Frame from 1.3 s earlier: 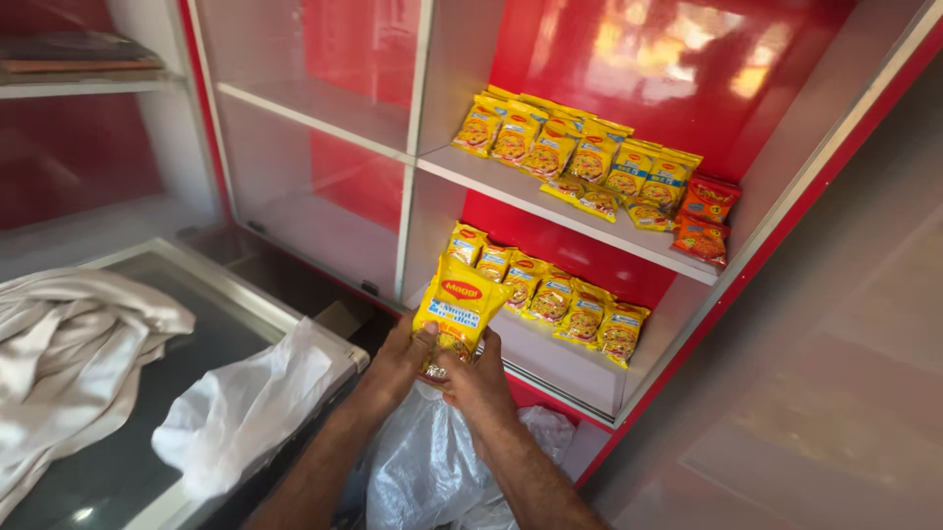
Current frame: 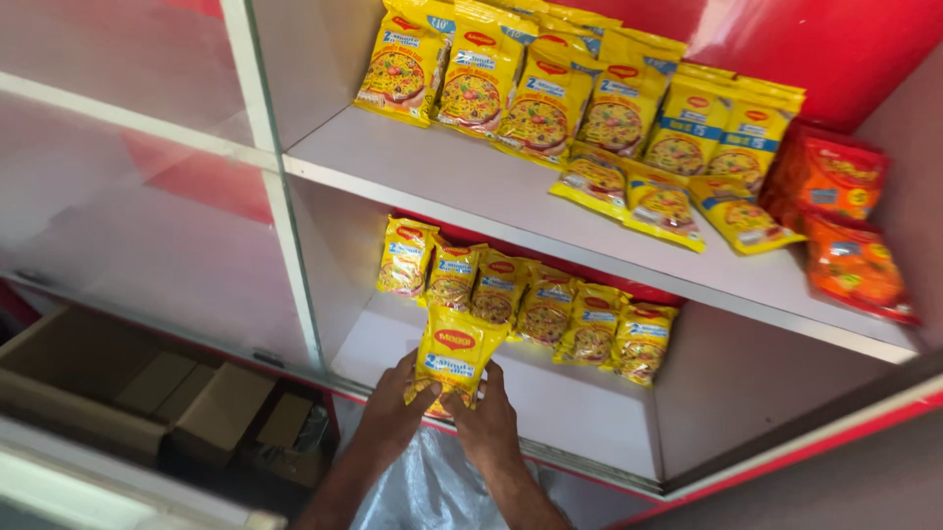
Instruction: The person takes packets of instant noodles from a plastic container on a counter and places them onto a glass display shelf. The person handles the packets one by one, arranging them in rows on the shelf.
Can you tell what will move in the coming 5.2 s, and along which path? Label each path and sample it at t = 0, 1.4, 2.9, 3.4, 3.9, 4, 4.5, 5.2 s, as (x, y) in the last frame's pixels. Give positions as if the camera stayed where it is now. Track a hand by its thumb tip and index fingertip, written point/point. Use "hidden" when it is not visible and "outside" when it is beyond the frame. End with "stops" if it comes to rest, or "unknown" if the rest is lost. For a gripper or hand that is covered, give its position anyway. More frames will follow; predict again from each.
yellow Maggi noodle packet: (451, 362) (415, 283) (420, 285) (420, 285) (420, 285) (420, 285) hidden hidden
left hand: (438, 388)/(425, 351) (410, 329)/(400, 302) (348, 340)/(348, 326) outside/(62, 488) unknown
right hand: (441, 390)/(479, 362) (417, 322)/(443, 300) (336, 340)/(331, 317) outside/(25, 528) unknown

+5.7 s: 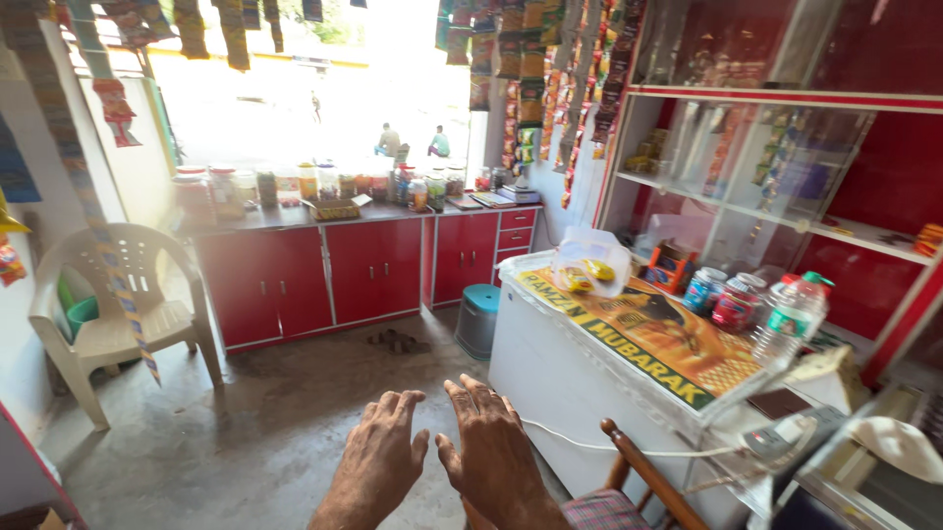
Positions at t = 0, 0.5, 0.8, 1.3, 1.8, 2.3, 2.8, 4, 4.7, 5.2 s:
left hand: (425, 434)/(420, 393) (361, 362)/(357, 334) (353, 305)/(351, 282) (346, 256)/(343, 238) (338, 224)/(341, 213) (383, 211)/(386, 199) (460, 203)/(466, 193) (554, 246)/(568, 237) (563, 267)/(580, 256) (577, 256)/(576, 245)
right hand: (440, 441)/(454, 384) (369, 362)/(378, 313) (356, 307)/(364, 271) (348, 261)/(356, 229) (338, 224)/(346, 196) (384, 212)/(398, 187) (460, 210)/(471, 196) (545, 247)/(557, 242) (558, 263)/(569, 260) (566, 259)/(582, 257)

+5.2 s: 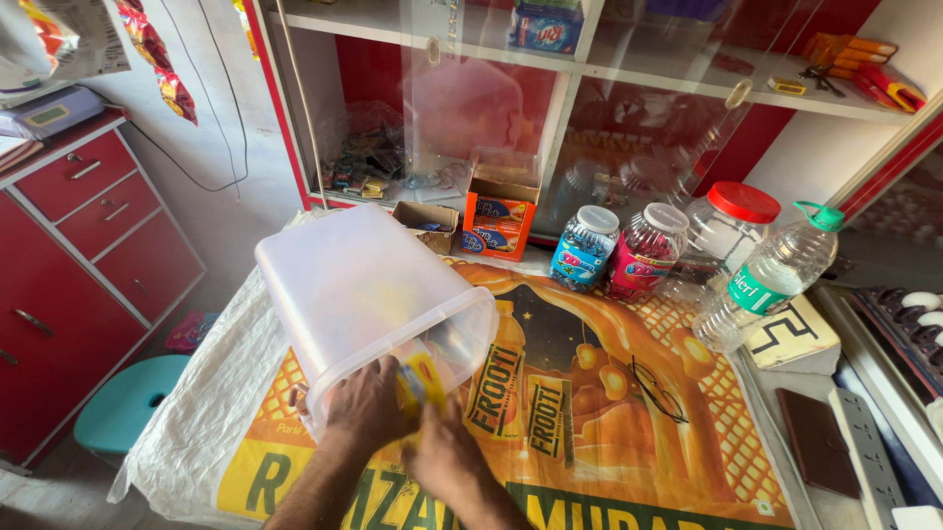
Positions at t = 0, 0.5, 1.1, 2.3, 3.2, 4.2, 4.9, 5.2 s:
yellow Maggi noodle packet: (413, 384) (475, 362) (461, 393) outside hidden hidden hidden hidden
left hand: (422, 410)/(389, 365) (444, 376)/(458, 337) (443, 350)/(465, 337) outside unknown
right hand: (406, 445)/(429, 396) (483, 342)/(521, 343) (451, 376)/(476, 344) outside unknown

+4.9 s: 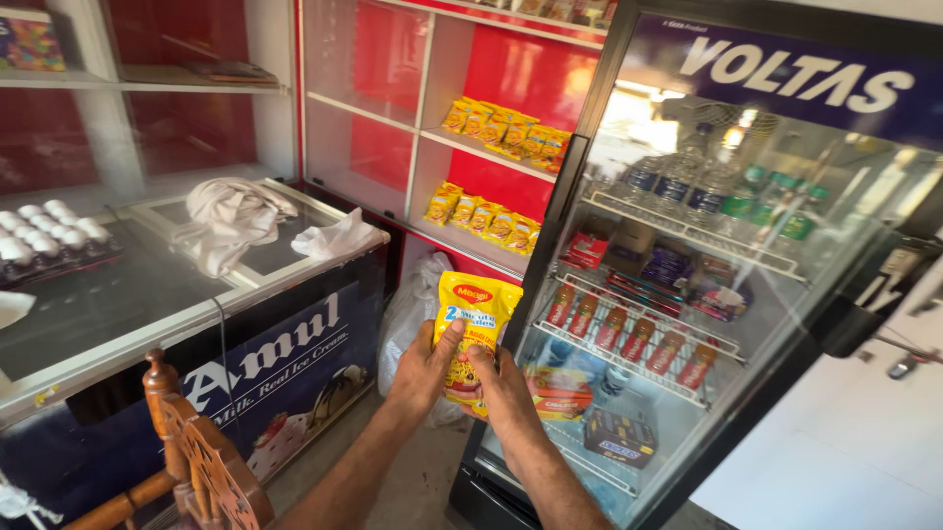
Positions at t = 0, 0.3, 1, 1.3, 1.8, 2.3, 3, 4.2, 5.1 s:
yellow Maggi noodle packet: (471, 342) (482, 319) (464, 247) (452, 221) (433, 196) (431, 203) (449, 224) (454, 216) (454, 217)
left hand: (456, 324)/(452, 339) (465, 298)/(461, 315) (444, 231)/(459, 242) (440, 220)/(442, 226) (423, 194)/(419, 197) (419, 202)/(421, 202) (436, 235)/(437, 221) (443, 230)/(441, 215) (443, 231)/(440, 228)
right hand: (476, 350)/(471, 357) (483, 330)/(479, 328) (464, 255)/(464, 259) (462, 226)/(452, 230) (433, 202)/(429, 211) (415, 208)/(420, 208) (442, 232)/(454, 229) (449, 226)/(456, 229) (444, 231)/(448, 239)

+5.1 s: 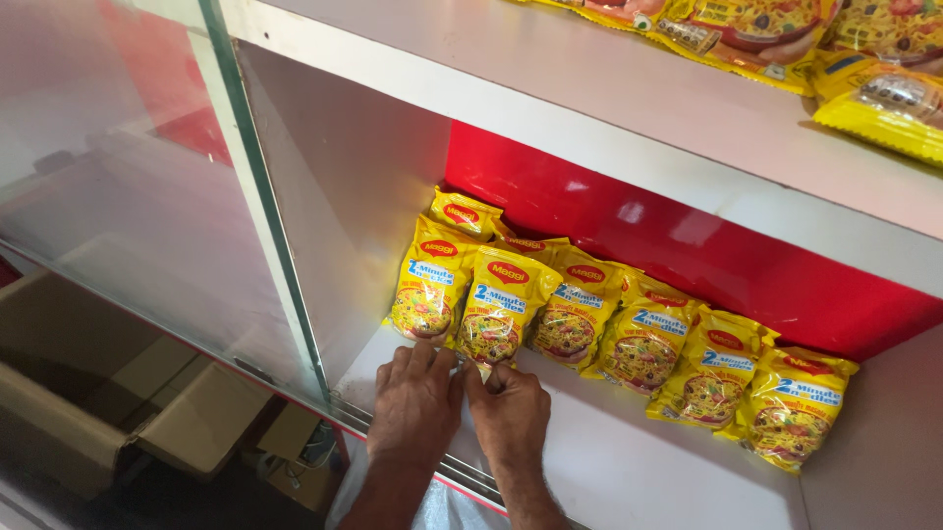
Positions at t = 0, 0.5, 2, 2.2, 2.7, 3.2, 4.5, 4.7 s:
yellow Maggi noodle packet: (498, 309) (528, 318) (528, 318) (528, 318) hidden hidden hidden hidden
right hand: (467, 368)/(485, 401) (462, 386)/(470, 399) unknown

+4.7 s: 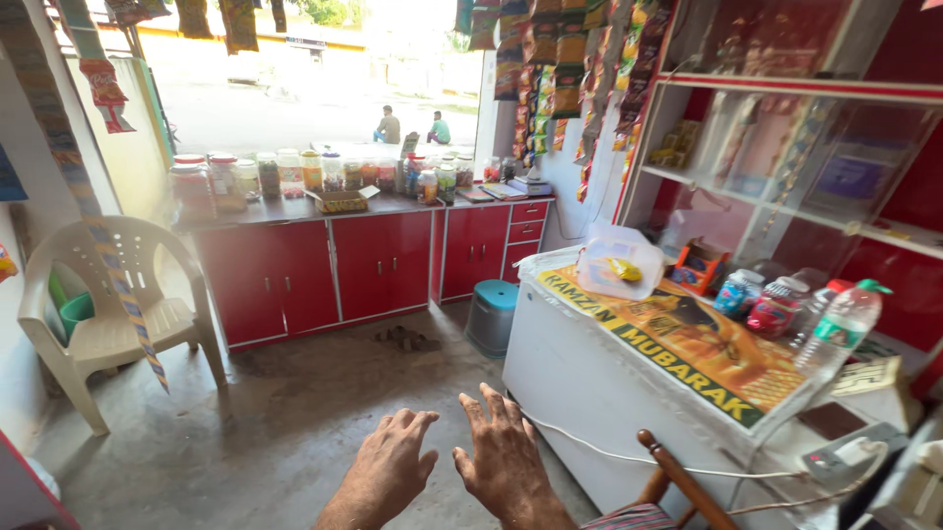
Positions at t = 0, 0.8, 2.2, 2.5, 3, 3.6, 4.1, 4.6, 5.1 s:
left hand: (434, 457)/(433, 412) (364, 321)/(364, 300) (538, 258)/(546, 252) (561, 266)/(569, 260) (594, 259)/(600, 251) (610, 269)/(611, 265) (601, 272)/(602, 274) (615, 237)/(612, 238) (616, 224)/(621, 236)
right hand: (455, 456)/(465, 393) (377, 324)/(389, 279) (550, 261)/(565, 253) (570, 267)/(583, 259) (591, 264)/(604, 255) (593, 265)/(609, 260) (593, 262)/(613, 250) (601, 253)/(613, 251) (612, 232)/(627, 230)

